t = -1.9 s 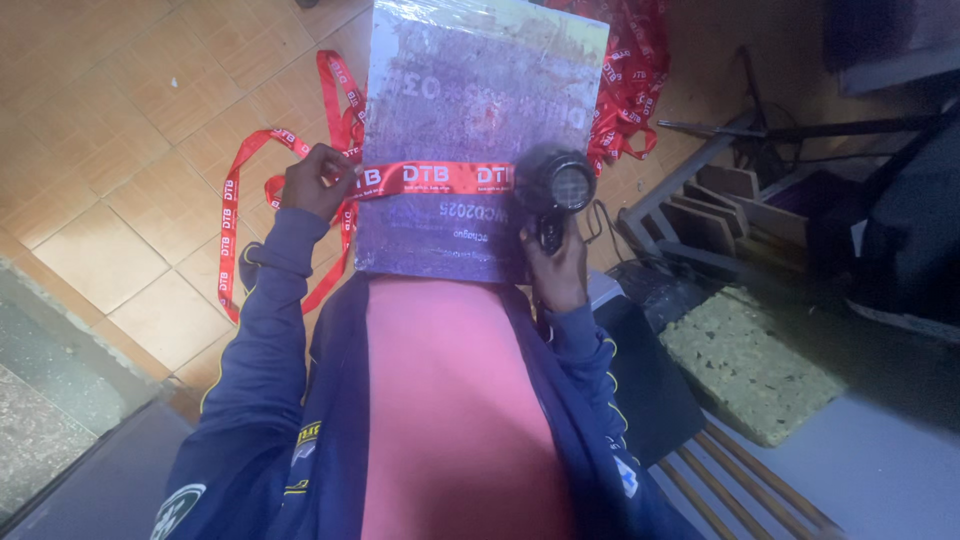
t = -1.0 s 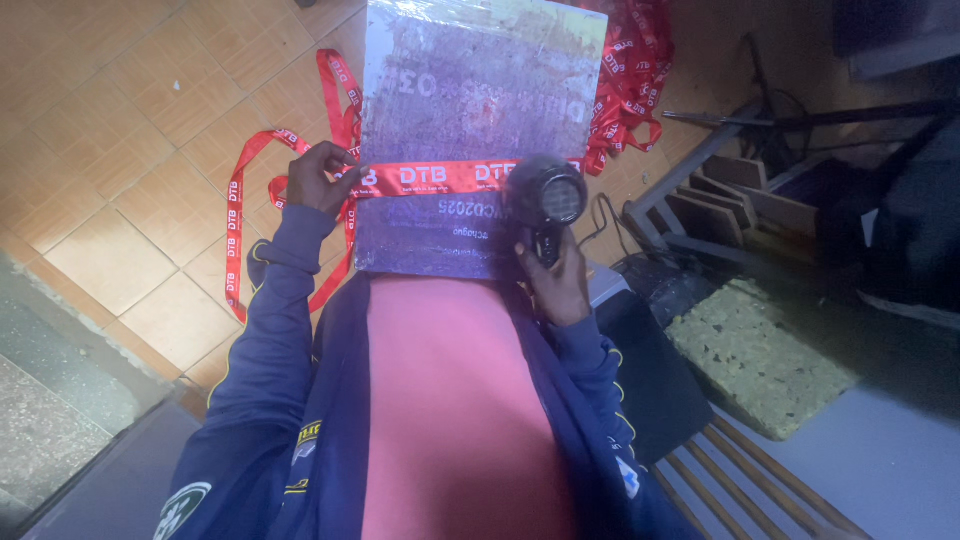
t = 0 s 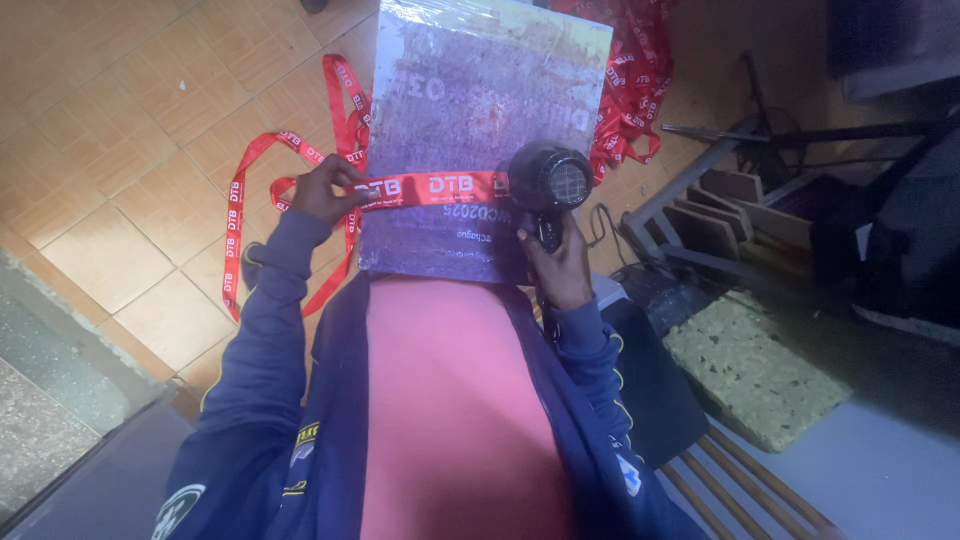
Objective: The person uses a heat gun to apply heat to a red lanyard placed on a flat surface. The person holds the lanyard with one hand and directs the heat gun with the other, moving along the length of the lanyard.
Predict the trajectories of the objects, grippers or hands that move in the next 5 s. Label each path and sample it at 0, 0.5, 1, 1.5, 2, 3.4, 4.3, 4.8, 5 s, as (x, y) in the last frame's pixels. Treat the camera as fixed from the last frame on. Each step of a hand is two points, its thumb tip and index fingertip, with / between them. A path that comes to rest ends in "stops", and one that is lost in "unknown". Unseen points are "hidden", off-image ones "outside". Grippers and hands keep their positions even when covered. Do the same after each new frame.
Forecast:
black heat gun (hair dryer): (550, 181) (555, 187) (538, 194) (534, 205) (587, 203) (573, 190) (567, 188) (570, 194) (572, 199)
left hand: (372, 196)/(356, 174) (372, 185)/(358, 176) (375, 183)/(361, 176) (376, 187)/(362, 180) (376, 187)/(364, 182) (311, 182)/(299, 176) (380, 196)/(361, 185) stops
right hand: (524, 230)/(538, 215) (527, 234)/(548, 214) (513, 246)/(532, 219) (510, 256)/(527, 239) (555, 243)/(568, 235) (544, 234)/(566, 214) (536, 233)/(561, 211) (541, 237)/(560, 223) (544, 238)/(559, 235)

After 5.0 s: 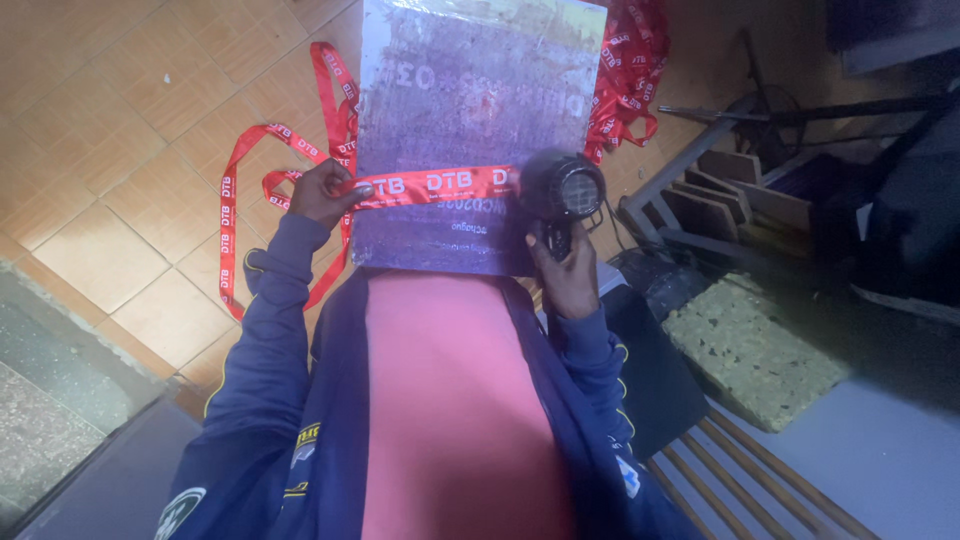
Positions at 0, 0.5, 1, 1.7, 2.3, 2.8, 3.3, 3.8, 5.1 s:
black heat gun (hair dryer): (564, 189) (584, 197) (563, 191) (560, 194) (578, 193) (539, 184) (544, 177) (538, 185) (523, 194)
left hand: (369, 190)/(350, 181) (367, 189)/(348, 182) (367, 190)/(347, 182) (366, 189)/(346, 180) (312, 186)/(300, 184) (351, 194)/(336, 182) (359, 186)/(341, 173) (362, 183)/(348, 177) (362, 180)/(349, 176)
right hand: (536, 229)/(552, 226) (555, 239)/(567, 231) (530, 237)/(550, 218) (531, 242)/(547, 229) (542, 238)/(561, 223) (502, 243)/(522, 215) (515, 228)/(531, 218) (506, 242)/(522, 219) (501, 239)/(522, 217)

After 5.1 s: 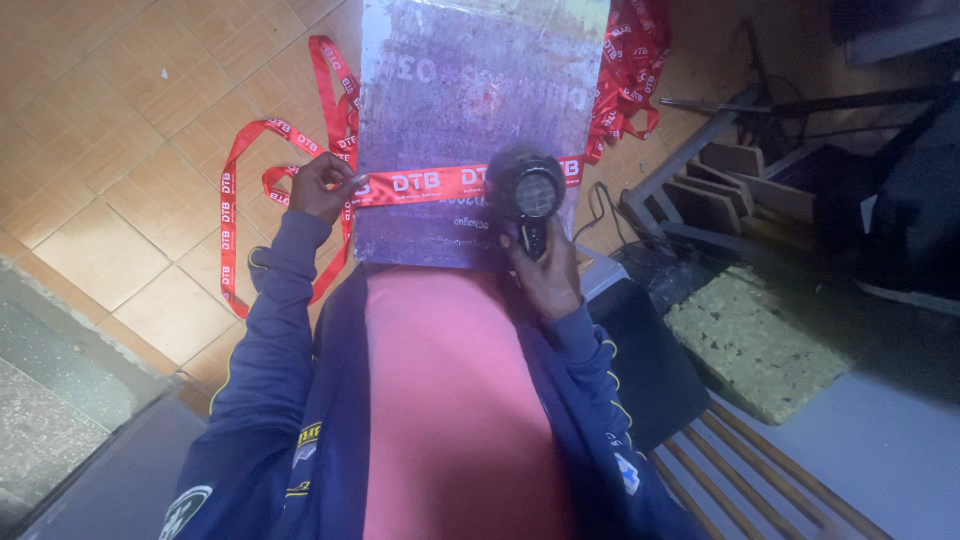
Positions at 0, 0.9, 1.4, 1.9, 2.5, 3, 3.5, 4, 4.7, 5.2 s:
black heat gun (hair dryer): (526, 189) (503, 199) (524, 194) (525, 196) (500, 203) (496, 205) (575, 182) (575, 191) (535, 193) (541, 189)
right hand: (505, 235)/(525, 212) (486, 252)/(503, 235) (503, 238)/(518, 238) (490, 257)/(503, 233) (463, 250)/(478, 248) (461, 251)/(478, 245) (540, 225)/(556, 217) (548, 238)/(566, 217) (510, 241)/(524, 219) (518, 232)/(533, 211)

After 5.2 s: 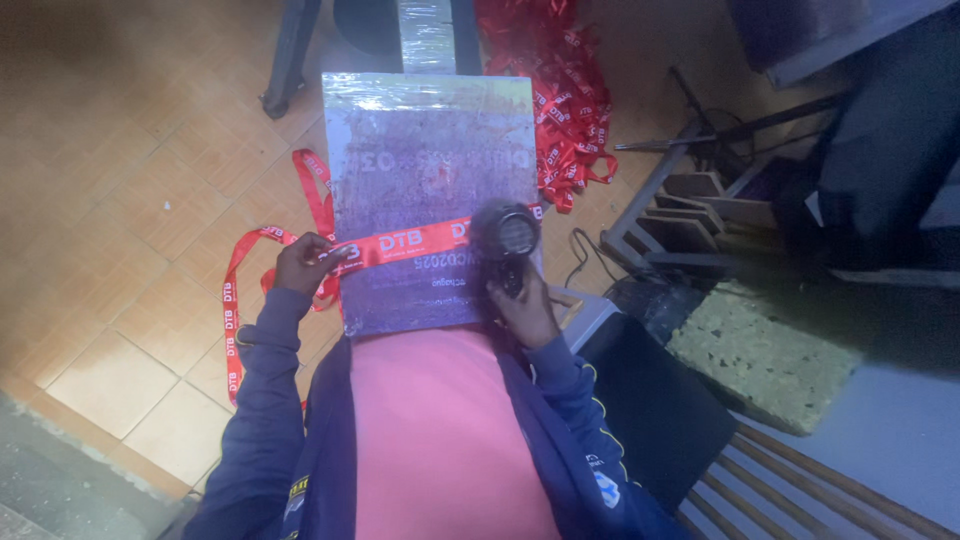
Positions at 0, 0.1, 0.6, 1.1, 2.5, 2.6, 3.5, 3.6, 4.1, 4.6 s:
black heat gun (hair dryer): (506, 235) (494, 237) (485, 240) (444, 243) (525, 230) (509, 237) (507, 231) (519, 223) (503, 229) (494, 231)
red DTB lanyard ribbon: (411, 241) (412, 243) (406, 248) (387, 253) (407, 247) (408, 247) (406, 245) (407, 246) (398, 248) (405, 243)
left hand: (347, 253)/(332, 249) (353, 251)/(338, 245) (345, 252)/(338, 245) (335, 251)/(327, 241) (342, 246)/(332, 236) (357, 246)/(344, 234) (334, 248)/(323, 236) (339, 250)/(328, 238) (330, 255)/(320, 241) (349, 251)/(339, 235)
right hand: (492, 278)/(504, 256) (482, 290)/(489, 267) (476, 292)/(483, 273) (444, 298)/(446, 279) (509, 285)/(512, 268) (502, 288)/(502, 267) (495, 280)/(500, 254) (502, 276)/(508, 252) (489, 277)/(497, 252) (481, 283)/(485, 257)

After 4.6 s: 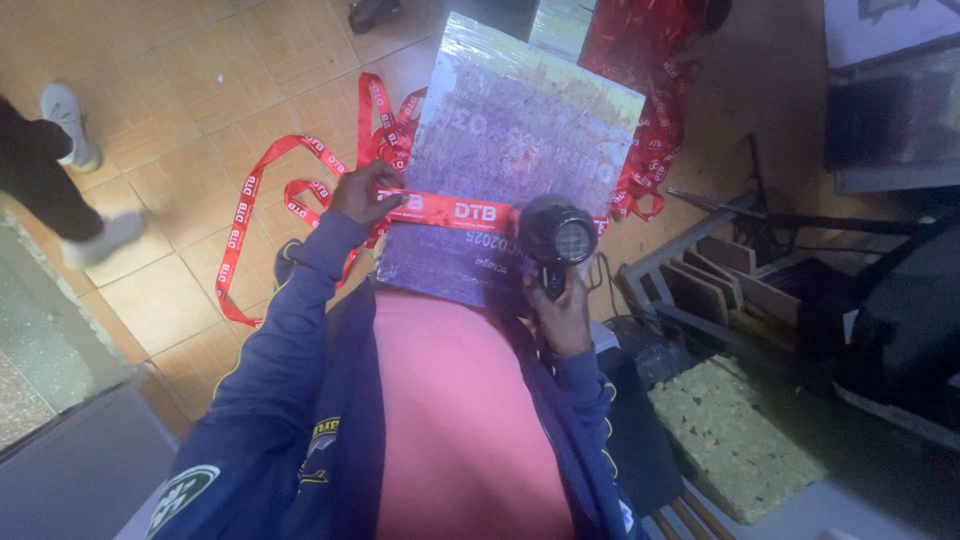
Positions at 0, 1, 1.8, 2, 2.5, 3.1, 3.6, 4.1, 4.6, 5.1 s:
black heat gun (hair dryer): (558, 235) (568, 237) (501, 223) (535, 220) (556, 231) (583, 234) (601, 237) (589, 235) (585, 237) (574, 224)
left hand: (406, 198)/(403, 179) (408, 201)/(405, 181) (409, 192)/(408, 177) (396, 198)/(396, 180) (405, 194)/(408, 174) (380, 195)/(381, 175) (345, 172)/(342, 158) (383, 186)/(380, 166) (400, 199)/(400, 172) (365, 206)/(356, 195)
right hand: (526, 280)/(539, 256) (533, 276)/(544, 260) (480, 267)/(491, 244) (508, 271)/(523, 252) (525, 267)/(540, 256) (552, 271)/(566, 261) (567, 272)/(583, 264) (559, 272)/(577, 260) (555, 269)/(569, 257) (534, 265)/(552, 249)

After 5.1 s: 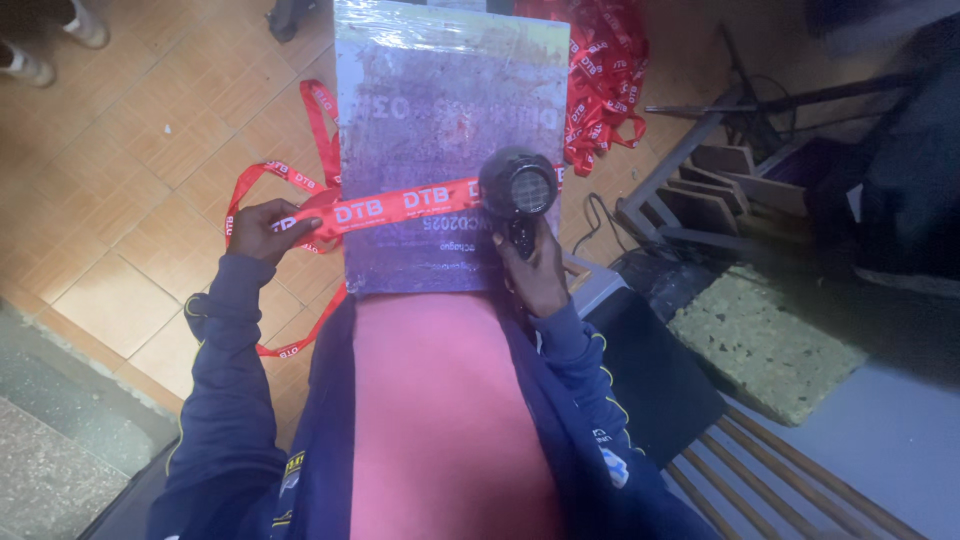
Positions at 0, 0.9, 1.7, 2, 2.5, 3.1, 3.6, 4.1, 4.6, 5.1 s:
black heat gun (hair dryer): (519, 187) (545, 190) (519, 199) (536, 192) (525, 197) (568, 205) (587, 226) (574, 269) stops
red DTB lanyard ribbon: (411, 204) (418, 201) (414, 204) (415, 205) (424, 203) (462, 194) (513, 179) (542, 181) (385, 206) (531, 170)
left hand: (317, 225)/(306, 216) (304, 215)/(297, 203) (338, 212)/(328, 204) (339, 217)/(330, 208) (362, 216)/(353, 207) (443, 199)/(440, 190) (496, 183)/(498, 177) (534, 191)/(542, 172) (569, 172)/(575, 157) (538, 158)/(513, 170)
right hand: (489, 241)/(506, 219) (521, 233)/(533, 220) (498, 246)/(507, 236) (515, 233)/(532, 220) (502, 247)/(515, 234) (538, 240)/(546, 233) (558, 266)/(564, 262) (553, 305)/(551, 309) (545, 305)/(541, 322) (547, 307)/(545, 323)

